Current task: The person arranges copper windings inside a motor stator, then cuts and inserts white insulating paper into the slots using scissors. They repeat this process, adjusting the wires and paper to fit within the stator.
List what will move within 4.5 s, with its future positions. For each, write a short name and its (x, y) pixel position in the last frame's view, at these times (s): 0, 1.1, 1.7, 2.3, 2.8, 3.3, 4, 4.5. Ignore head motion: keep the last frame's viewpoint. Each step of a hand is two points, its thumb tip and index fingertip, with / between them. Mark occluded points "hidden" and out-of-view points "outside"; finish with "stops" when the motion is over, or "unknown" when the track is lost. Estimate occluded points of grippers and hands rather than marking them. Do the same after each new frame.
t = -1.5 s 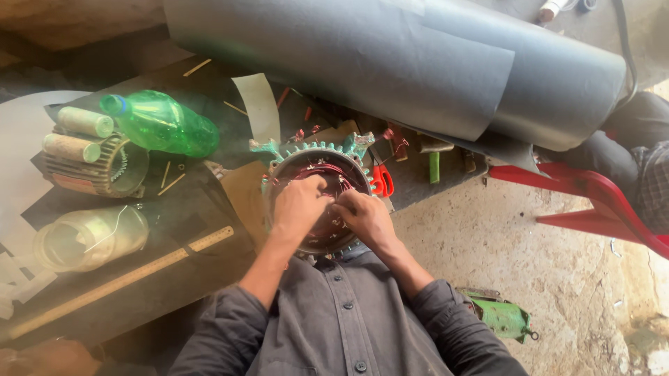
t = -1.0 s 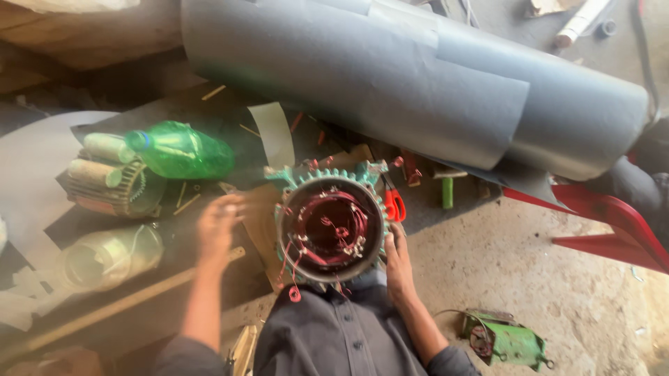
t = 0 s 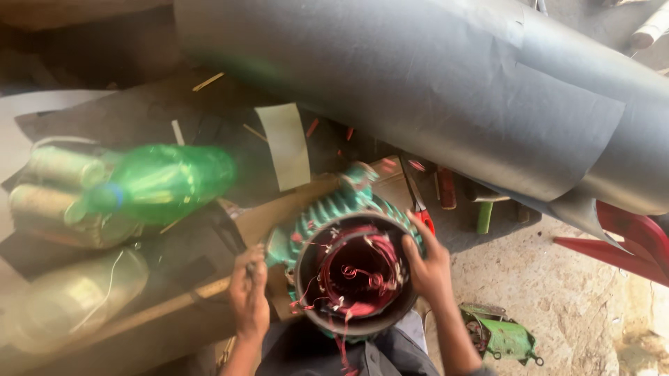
teal motor stator with copper windings: (353, 266) (367, 247) (360, 264) stops
white insulating paper strip: (286, 144) (286, 144) (286, 144) (286, 144) (283, 122) (310, 169) (442, 368) (389, 258)
left hand: (261, 264)/(262, 253) (286, 328)/(274, 299) (336, 240)/(332, 228) (304, 178)/(295, 180) (298, 145)/(276, 125) (322, 199)/(284, 143) (355, 305)/(352, 277) (314, 252)/(313, 234)
right hand: (403, 237)/(411, 213) (324, 271)/(339, 264) (339, 243)/(338, 233) (406, 246)/(401, 229) (466, 275)/(464, 268) (468, 319)/(479, 301) (456, 341)/(451, 305) (416, 259)/(385, 237)

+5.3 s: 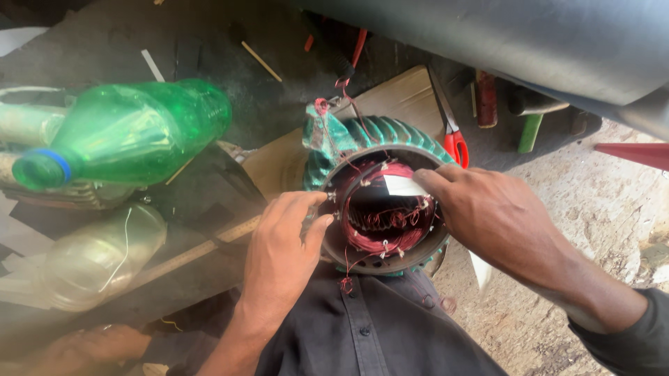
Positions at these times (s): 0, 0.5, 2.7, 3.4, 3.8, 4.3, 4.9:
teal motor stator with copper windings: (382, 201) (380, 202) (389, 208) (389, 208) (359, 203) (342, 236) (373, 198)
white insulating paper strip: (410, 188) (409, 182) hidden (522, 270) (439, 256) (437, 292) (476, 234)
left hand: (326, 218)/(320, 195) (328, 234)/(321, 209) (365, 165)/(363, 167) (463, 189)/(479, 170) (384, 200)/(402, 188) (250, 221)/(258, 192) (263, 227)/(262, 168)

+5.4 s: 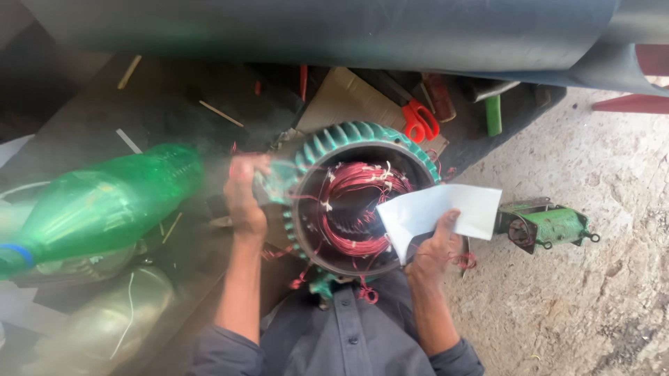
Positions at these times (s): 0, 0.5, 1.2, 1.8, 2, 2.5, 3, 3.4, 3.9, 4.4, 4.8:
white insulating paper strip: (437, 211) (483, 149) (388, 274) (442, 334) (437, 333) (498, 354) (400, 264) (389, 248) (399, 232) (395, 232) (387, 241)
left hand: (242, 169)/(265, 170) (265, 260)/(271, 249) (371, 184)/(374, 173) (416, 183)/(414, 183) (429, 177)/(425, 178) (386, 176)/(388, 172) (380, 177)/(379, 175) (383, 166)/(395, 162) (402, 161)/(402, 161) (357, 154)/(355, 147) (362, 222)/(374, 202)
right hand: (457, 208)/(441, 201) (534, 151)/(521, 136) (407, 245)/(426, 248) (469, 299)/(472, 287) (462, 299)/(466, 287) (527, 334)/(534, 325) (414, 223)/(414, 229) (406, 203)/(408, 225) (409, 187)/(416, 192) (400, 178)/(413, 189) (404, 188)/(409, 196)

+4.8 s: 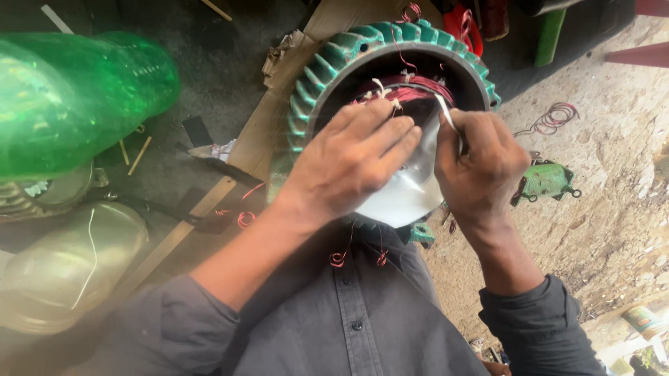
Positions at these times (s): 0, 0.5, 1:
white insulating paper strip: (416, 180) (415, 174) (430, 164)
left hand: (394, 154)/(413, 127) (396, 169)/(407, 152) (393, 141)/(406, 103)
right hand: (447, 114)/(452, 125) (444, 117)/(446, 117) (426, 89)/(435, 93)

